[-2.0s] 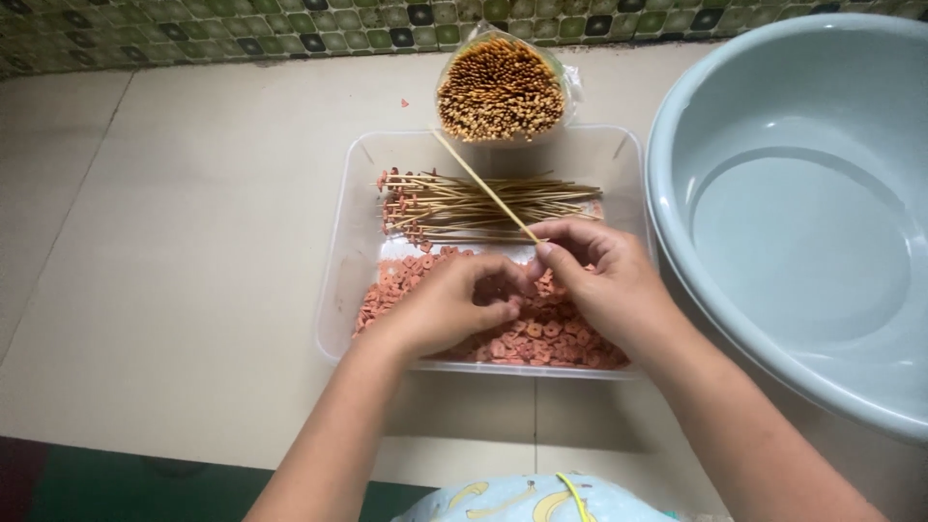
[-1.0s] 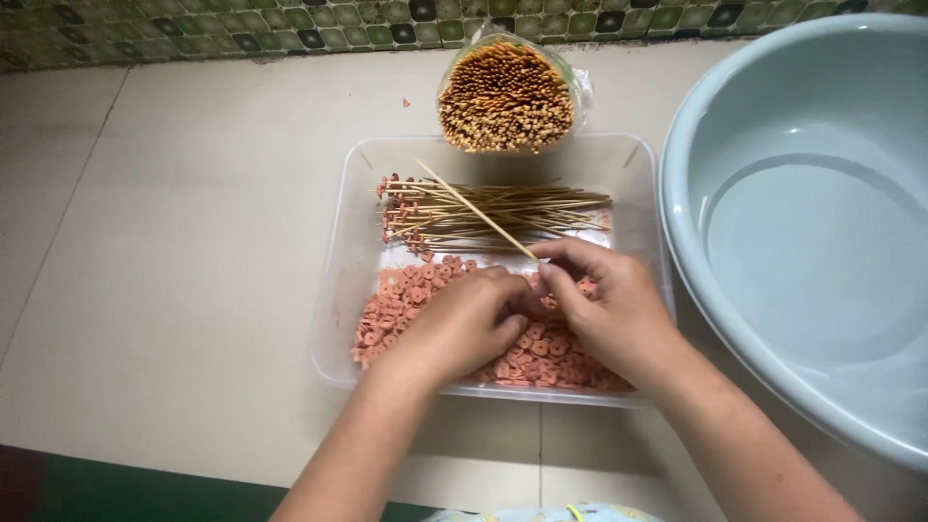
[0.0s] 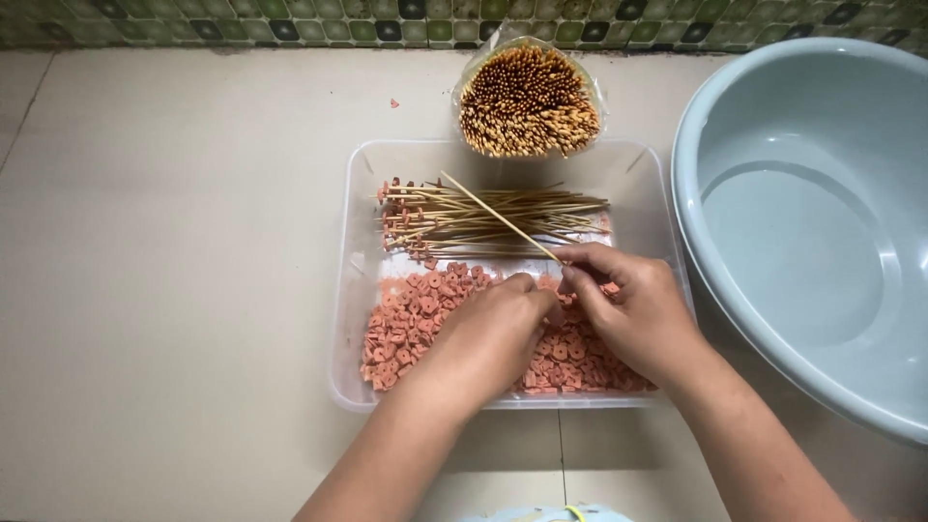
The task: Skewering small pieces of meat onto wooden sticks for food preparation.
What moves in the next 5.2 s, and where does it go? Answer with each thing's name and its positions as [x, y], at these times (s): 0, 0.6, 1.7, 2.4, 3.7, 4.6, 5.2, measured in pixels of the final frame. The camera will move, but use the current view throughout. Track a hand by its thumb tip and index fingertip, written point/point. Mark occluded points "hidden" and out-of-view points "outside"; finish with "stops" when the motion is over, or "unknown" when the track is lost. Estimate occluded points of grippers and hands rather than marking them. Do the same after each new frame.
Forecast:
wooden skewer: [510, 226] [505, 242] [508, 239] [491, 243] [496, 248] [506, 257] hidden
left hand: [523, 326]/[549, 310] [527, 327]/[560, 302] [534, 335]/[559, 313] [427, 216]/[409, 204] [428, 219]/[399, 197] [480, 256]/[485, 237] [450, 203]/[472, 212]
right hand: [575, 276]/[551, 256] [573, 288]/[551, 269] [573, 287]/[553, 271] [575, 293]/[535, 264] [576, 296]/[547, 274] [581, 297]/[550, 269] [583, 273]/[561, 241]

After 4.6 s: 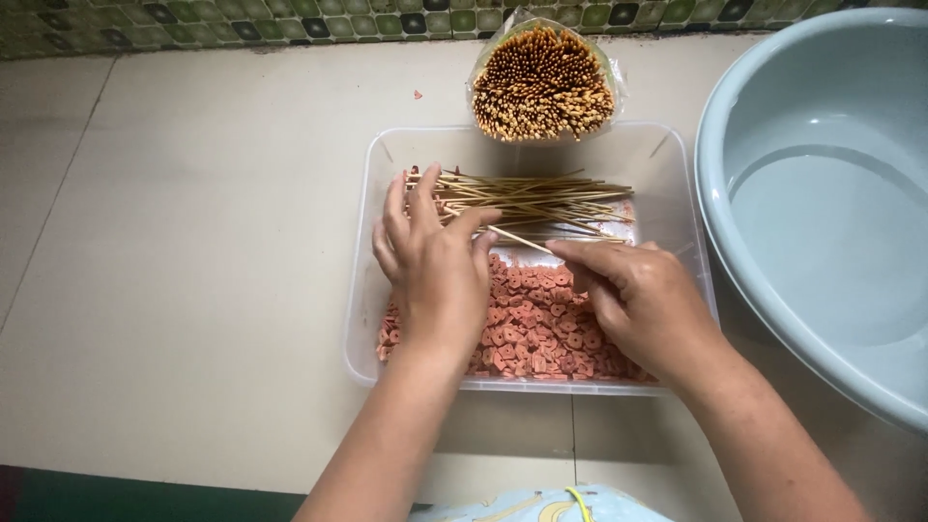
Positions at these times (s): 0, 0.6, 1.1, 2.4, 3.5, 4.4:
left hand: [487, 238]/[492, 218] [457, 186]/[479, 195] [465, 201]/[471, 191] [521, 119]/[503, 122] [413, 190]/[414, 162] [577, 344]/[556, 328]
right hand: [590, 275]/[559, 249] [592, 251]/[569, 219] [589, 258]/[564, 239] [585, 265]/[565, 251] [577, 269]/[551, 222] [592, 282]/[563, 245]

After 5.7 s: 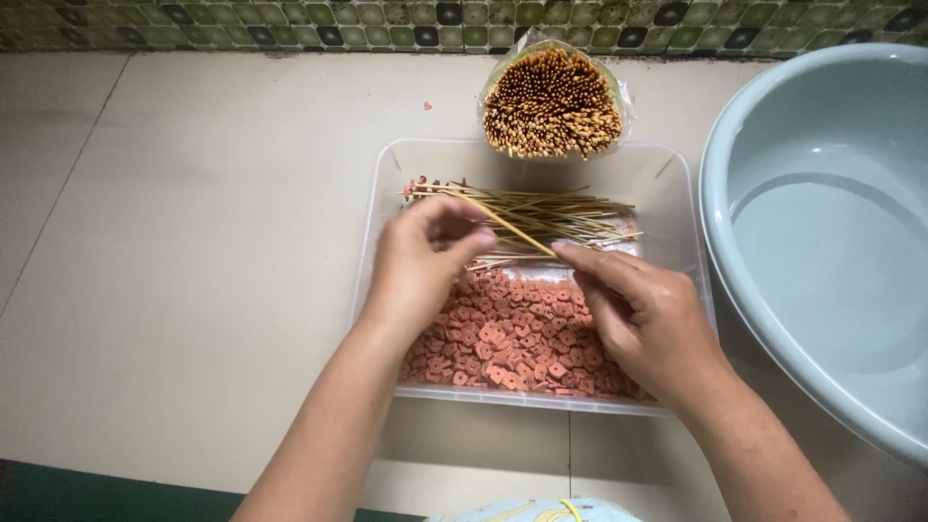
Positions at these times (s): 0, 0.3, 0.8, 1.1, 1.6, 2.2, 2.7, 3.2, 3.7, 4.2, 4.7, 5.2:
small pink meat slice: hidden [450, 201] [445, 198] [453, 196] [468, 204] [469, 206] [469, 208] hidden hidden hidden hidden hidden
left hand: [481, 235]/[484, 218] [442, 208]/[431, 187] [446, 208]/[436, 190] [453, 211]/[449, 193] [463, 217]/[467, 192] [467, 220]/[471, 195] [467, 218]/[477, 201] [501, 229]/[494, 213] [450, 186]/[463, 202] [448, 184]/[463, 191] [497, 178]/[487, 177] [522, 142]/[499, 157]
right hand: [592, 292]/[559, 247] [584, 296]/[549, 253] [589, 298]/[552, 257] [591, 298]/[553, 256] [595, 298]/[556, 254] [598, 283]/[573, 245] [595, 278]/[572, 258] [588, 282]/[567, 263] [599, 264]/[582, 227] [594, 267]/[575, 248] [590, 269]/[571, 255] [590, 271]/[570, 259]

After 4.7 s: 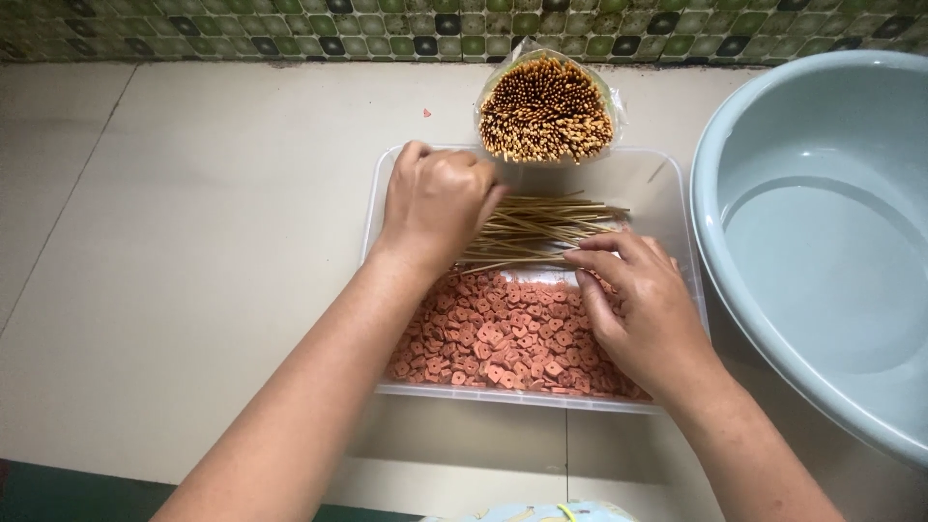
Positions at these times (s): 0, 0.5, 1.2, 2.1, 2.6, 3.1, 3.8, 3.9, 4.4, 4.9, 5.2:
wooden skewer: hidden hidden [454, 177] [524, 227] [517, 234] [518, 234] [527, 230] [523, 232] [510, 239] [508, 258] [509, 259]
small pink meat slice: hidden hidden hidden hidden hidden [548, 360] [541, 293] [532, 286] [493, 252] [459, 222] [463, 226]
left hand: [495, 188]/[486, 188] [518, 154]/[496, 168] [381, 81]/[385, 107] [545, 388]/[543, 347] [539, 389]/[532, 364] [528, 367]/[530, 365] [528, 302]/[542, 293] [509, 263]/[522, 248] [451, 226]/[451, 210] [451, 227]/[445, 207] [453, 231]/[454, 208]
right hand: [585, 276]/[567, 262] [585, 277]/[566, 266] [592, 278]/[574, 240] [604, 302]/[563, 241] [591, 297]/[560, 249] [590, 296]/[561, 249] [582, 291]/[560, 245] [580, 296]/[555, 248] [576, 305]/[543, 256] [574, 313]/[545, 279] [574, 313]/[544, 279]

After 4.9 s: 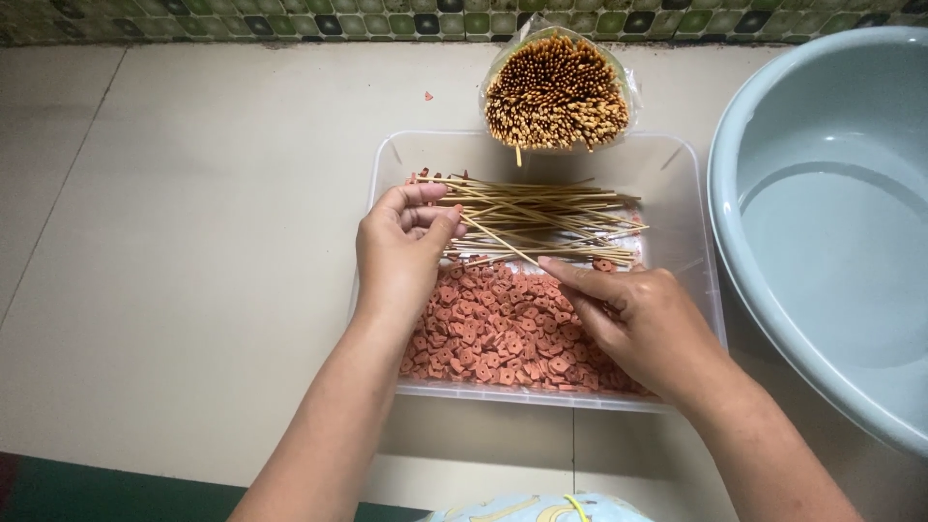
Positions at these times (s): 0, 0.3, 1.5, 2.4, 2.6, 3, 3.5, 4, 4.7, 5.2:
wooden skewer: [510, 248] [511, 248] [516, 238] [521, 241] stops
small pink meat slice: [458, 210] [462, 214] hidden hidden hidden hidden [476, 197] [474, 188] [469, 194] [465, 201]
left hand: [450, 215]/[443, 195] [452, 220]/[452, 195] [462, 206]/[466, 198] [459, 206]/[469, 193] [463, 208]/[470, 196] [467, 202]/[470, 187] [474, 210]/[472, 178] [455, 203]/[464, 171] [455, 202]/[467, 177] [457, 195]/[438, 151]
right hand: [581, 305]/[549, 270] [581, 305]/[548, 269] [582, 298]/[550, 255] [583, 285]/[571, 261] [582, 284]/[572, 260] [591, 286]/[574, 256] [588, 284]/[572, 260] [587, 280]/[572, 258] [583, 285]/[573, 263] [589, 277]/[570, 264]

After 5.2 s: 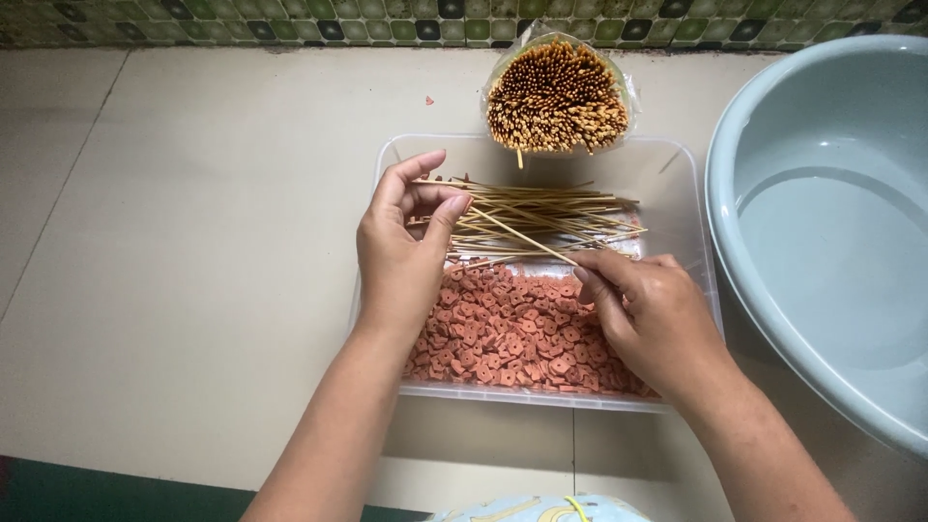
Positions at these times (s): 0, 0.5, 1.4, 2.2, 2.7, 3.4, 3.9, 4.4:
wooden skewer: [523, 238] [522, 239] [521, 237] [521, 242] [521, 241] [513, 256] [545, 269] hidden
left hand: [459, 198]/[441, 155] [457, 201]/[439, 160] [447, 191]/[445, 168] [448, 198]/[437, 160] [448, 198]/[433, 156] [453, 199]/[407, 133] [531, 271]/[536, 265] [487, 211]/[493, 217]
right hand: [589, 280]/[570, 267] [589, 283]/[569, 268] [590, 279]/[572, 269] [588, 288]/[565, 279] [589, 287]/[568, 276] [586, 294]/[565, 281] [587, 292]/[569, 276] [592, 271]/[574, 235]

